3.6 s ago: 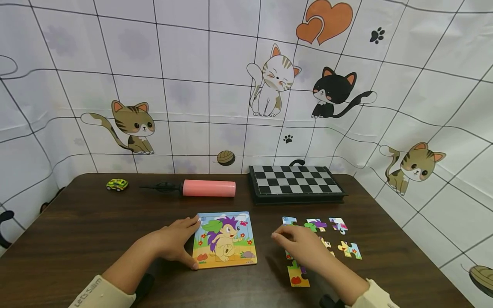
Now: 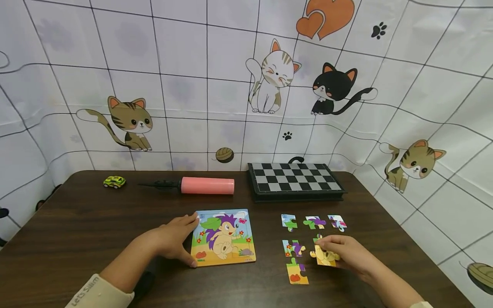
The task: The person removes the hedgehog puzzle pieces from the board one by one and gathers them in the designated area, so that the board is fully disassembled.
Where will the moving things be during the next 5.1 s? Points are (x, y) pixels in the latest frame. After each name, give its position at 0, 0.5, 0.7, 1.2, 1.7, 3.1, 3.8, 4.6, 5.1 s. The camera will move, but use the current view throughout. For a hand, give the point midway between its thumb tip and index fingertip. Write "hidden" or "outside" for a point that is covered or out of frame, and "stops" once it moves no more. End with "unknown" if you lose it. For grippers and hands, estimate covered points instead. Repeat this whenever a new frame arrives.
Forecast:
yellow jigsaw piece with hedgehog belly: (325, 256) (330, 270) stops
jigsaw corner piece with grass and gray rock: (245, 252) (245, 252) (245, 252) (245, 252) (245, 252) (244, 250) (251, 251) (331, 262) (363, 272)
right hand: (313, 243) (319, 254) (318, 252) (318, 249) (288, 247) (237, 234) (247, 234) (321, 245) (351, 253)

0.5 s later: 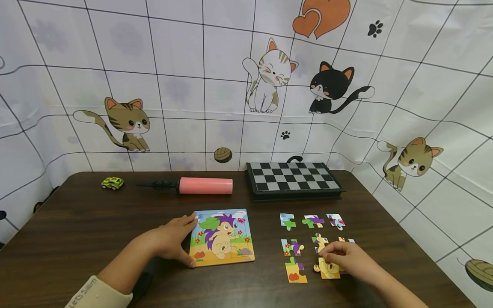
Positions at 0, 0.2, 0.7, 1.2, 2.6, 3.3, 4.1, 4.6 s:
jigsaw corner piece with grass and gray rock: (244, 252) (244, 252) (244, 252) (244, 252) (242, 249) (249, 250) (329, 261) (362, 270)
right hand: (318, 253) (317, 251) (317, 248) (286, 246) (235, 234) (246, 233) (319, 244) (350, 251)

